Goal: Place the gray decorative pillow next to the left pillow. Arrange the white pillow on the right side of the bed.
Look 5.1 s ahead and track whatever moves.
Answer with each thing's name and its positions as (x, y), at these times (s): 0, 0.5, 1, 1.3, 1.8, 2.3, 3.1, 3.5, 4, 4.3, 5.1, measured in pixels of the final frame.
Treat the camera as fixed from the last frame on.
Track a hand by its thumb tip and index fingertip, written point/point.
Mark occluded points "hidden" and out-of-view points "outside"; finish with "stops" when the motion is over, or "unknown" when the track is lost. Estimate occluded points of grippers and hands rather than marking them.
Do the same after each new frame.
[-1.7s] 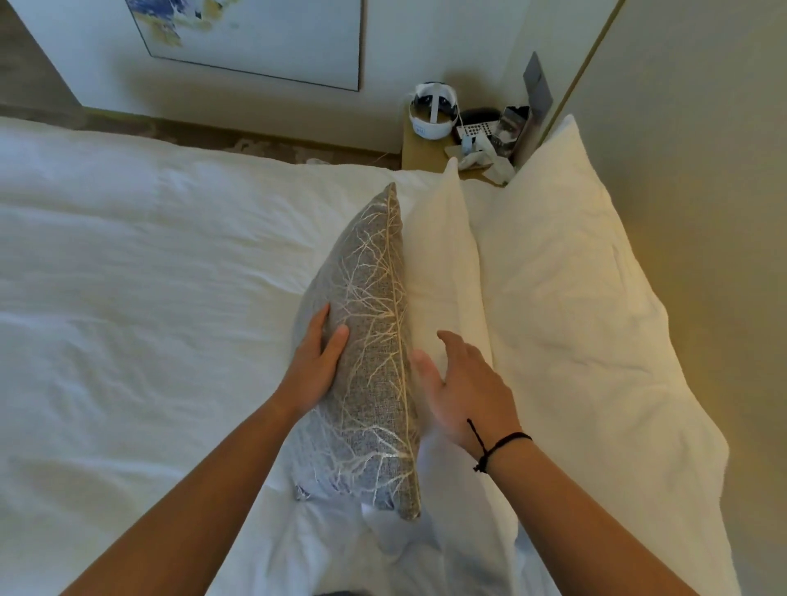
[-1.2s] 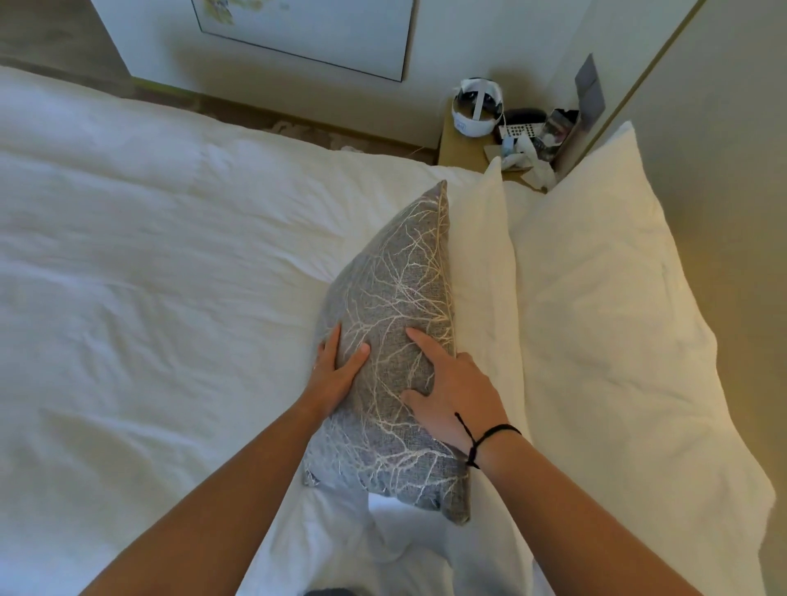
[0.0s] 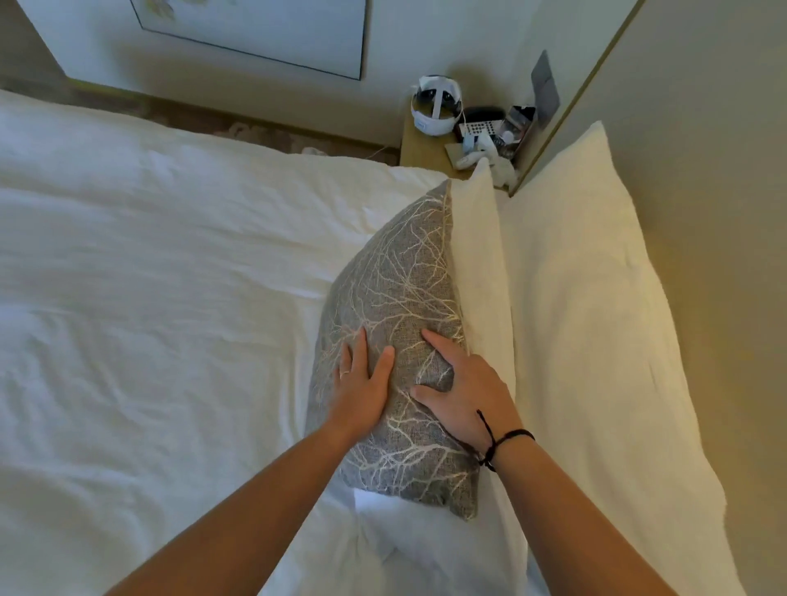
gray branch-patterned cushion: (393, 354) (398, 366) (405, 384) (414, 392) (401, 443) (401, 443) hidden hidden hidden hidden hidden
small white pillow: (488, 332) (488, 332) (483, 446) (479, 448) (479, 448) (479, 448) hidden hidden hidden hidden hidden
left hand: (393, 347)/(362, 323) (485, 467)/(414, 366) (461, 466)/(423, 385) (456, 484)/(418, 399) outside/(444, 498) outside outside unknown
right hand: (409, 383)/(426, 323) outside outside outside outside outside outside unknown

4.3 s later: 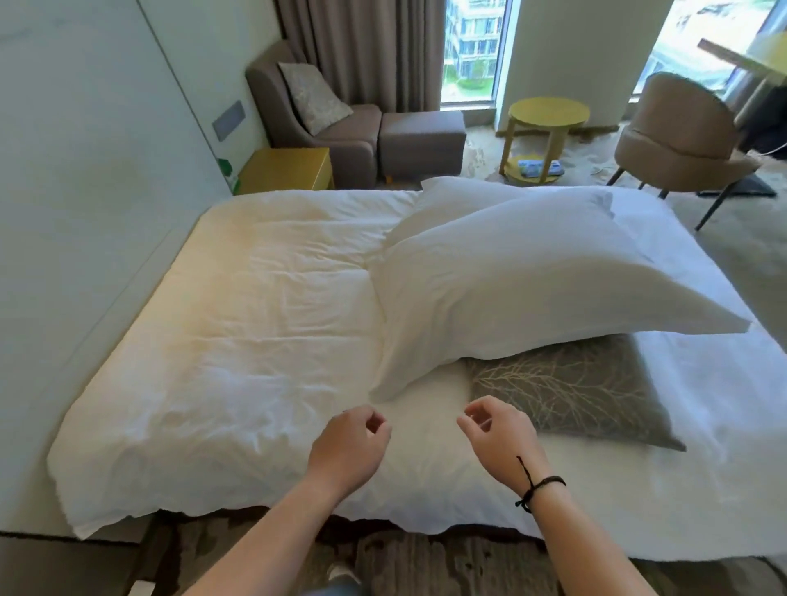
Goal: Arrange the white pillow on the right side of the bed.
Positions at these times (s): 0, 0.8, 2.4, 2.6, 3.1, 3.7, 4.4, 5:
large white pillow: (523, 283) (523, 283) (496, 292) (413, 350) (340, 347) (342, 337) (335, 328) (209, 276)
left hand: (389, 422)/(388, 433) (520, 318)/(512, 304) (428, 280)/(414, 296) (373, 259)/(362, 288) (315, 330)/(276, 343) (292, 307)/(265, 323) (270, 326)/(254, 340) (127, 252)/(116, 276)
right hand: (460, 413)/(464, 412) (575, 330)/(577, 304) (446, 271)/(446, 270) (355, 259)/(360, 249) (313, 313)/(322, 310) (364, 264)/(351, 248) (336, 276)/(343, 270) (207, 189)/(217, 199)

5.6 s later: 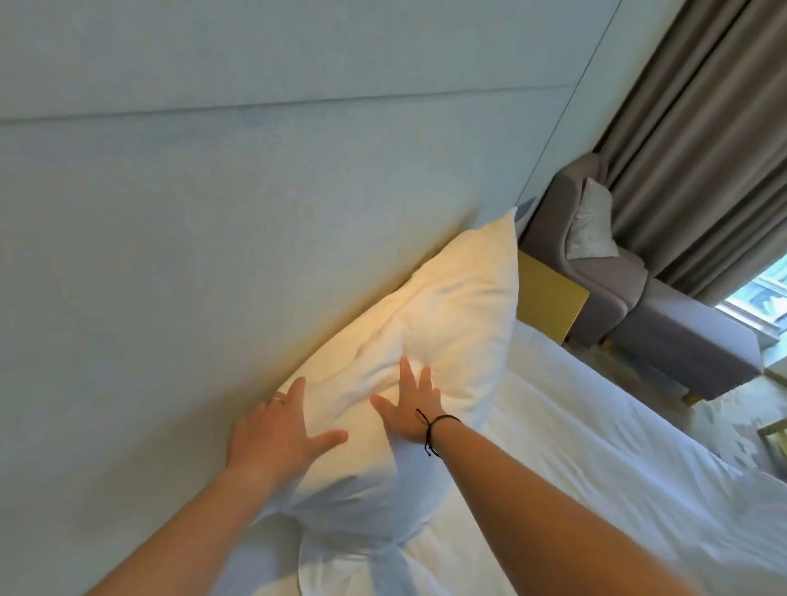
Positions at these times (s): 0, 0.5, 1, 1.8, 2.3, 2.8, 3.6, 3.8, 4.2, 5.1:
large white pillow: (400, 387) (390, 396) (383, 385) stops
small white pillow: (756, 528) (756, 528) (756, 528) (756, 528) (756, 528) (756, 528) (756, 528) outside outside hidden
left hand: (347, 431)/(304, 382) (319, 391)/(290, 391) outside outside outside outside outside outside outside unknown
right hand: (372, 398)/(403, 360) (395, 453)/(404, 396) outside outside unknown

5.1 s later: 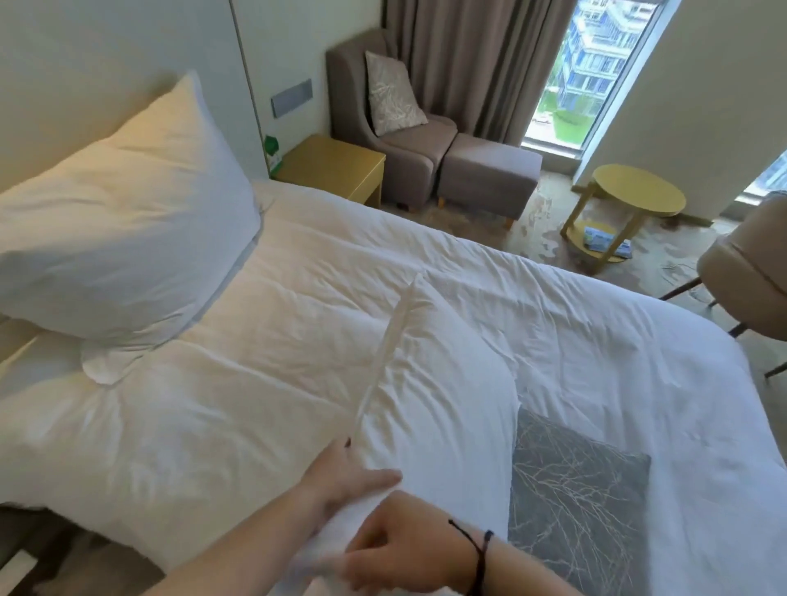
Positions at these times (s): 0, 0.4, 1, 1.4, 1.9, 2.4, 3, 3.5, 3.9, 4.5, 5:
small white pillow: (437, 436) (441, 451) (450, 442) (391, 438) (226, 445) (206, 447) (219, 399) (258, 265) (253, 279) (251, 279) (240, 278)
left hand: (406, 476)/(370, 450) (407, 473)/(363, 477) (423, 518)/(400, 545) (291, 441)/(251, 481) (44, 454)/(0, 484) (27, 438)/(2, 447) (50, 309)/(13, 320) (115, 266)/(117, 269) (114, 287)/(100, 296) (74, 282)/(72, 287) (125, 291)/(124, 267)
right hand: (344, 557)/(348, 573) (361, 448)/(354, 419) (398, 488)/(431, 473) (300, 401)/(352, 402) (73, 419)/(137, 427) (170, 389)/(178, 371) (194, 280)/(199, 287) (132, 247)/(171, 220) (119, 261)/(174, 247) (101, 276)/(148, 260) (152, 310)/(186, 289)

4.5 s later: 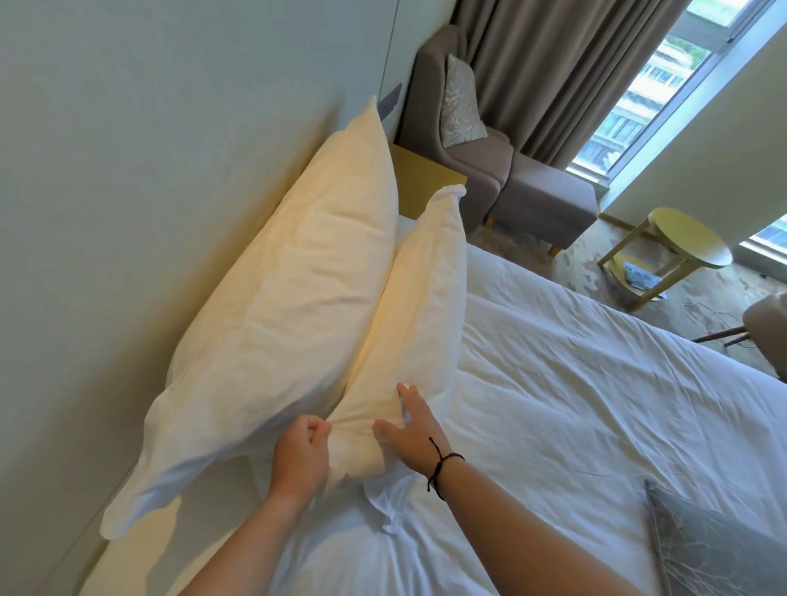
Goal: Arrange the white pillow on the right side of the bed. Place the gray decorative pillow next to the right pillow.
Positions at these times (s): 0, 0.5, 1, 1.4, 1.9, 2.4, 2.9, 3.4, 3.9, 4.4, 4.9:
small white pillow: (406, 350) (396, 350) (387, 349) (387, 349) (387, 349) (387, 349) (387, 349) (387, 349) (387, 349) (408, 355) (400, 348)
gray branch-patterned cushion: (719, 547) (719, 547) (719, 547) (719, 547) outside outside (668, 590) (652, 576) (547, 335) (493, 323) (499, 324)
left hand: (326, 424)/(329, 434) (434, 456)/(420, 417) outside outside outside outside outside/(687, 581) (638, 577)/(624, 592) (573, 381)/(552, 406) (412, 418)/(375, 403) (375, 458)/(366, 484)
right hand: (375, 422)/(400, 381) (475, 485)/(481, 437) (687, 594)/(679, 568) outside outside outside (738, 580)/(714, 500) (685, 519)/(704, 510) (570, 306)/(555, 303) (469, 368)/(474, 330) (461, 451)/(480, 417)

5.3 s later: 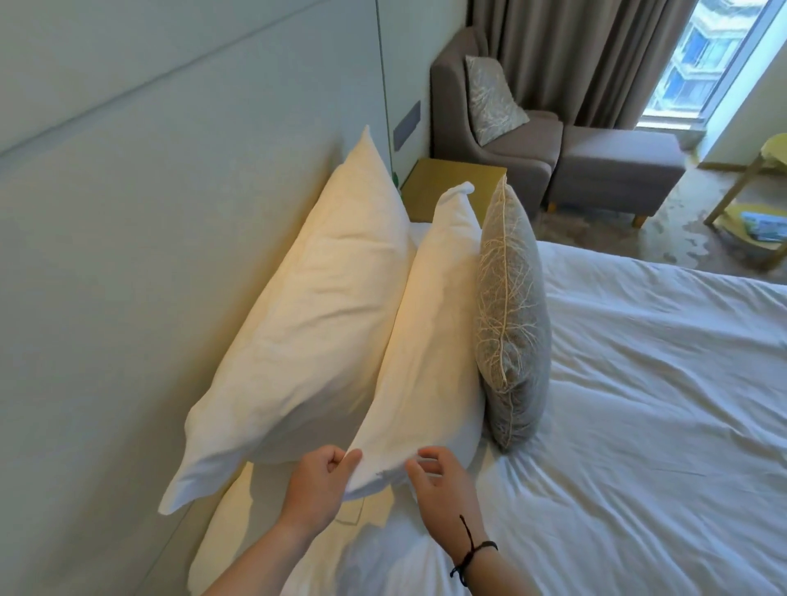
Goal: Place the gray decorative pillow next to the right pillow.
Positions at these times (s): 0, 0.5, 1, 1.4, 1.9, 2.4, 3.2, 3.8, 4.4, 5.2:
large white pillow: (314, 326) (312, 312) (309, 320) (295, 324) (312, 325) (327, 302) (306, 300) (278, 319) stops
small white pillow: (430, 350) (442, 330) (442, 330) (442, 330) (442, 330) (442, 330) (442, 330) (442, 330) (430, 339) (410, 343)
left hand: (357, 451)/(340, 478) (246, 389)/(237, 380) (191, 398)/(175, 429) (147, 379)/(131, 407) (256, 293)/(251, 301) (286, 241)/(278, 255) (237, 288)/(237, 287) (125, 409)/(123, 416) (384, 396)/(366, 393) (336, 376)/(312, 394)
right hand: (406, 461)/(414, 457) (308, 383)/(314, 363) (244, 350)/(276, 318) (242, 346)/(273, 313) (310, 320)/(338, 294) (324, 299)/(367, 290) (284, 299)/(320, 279) (201, 355)/(220, 325) (388, 417)/(417, 385) (374, 402)/(415, 385)

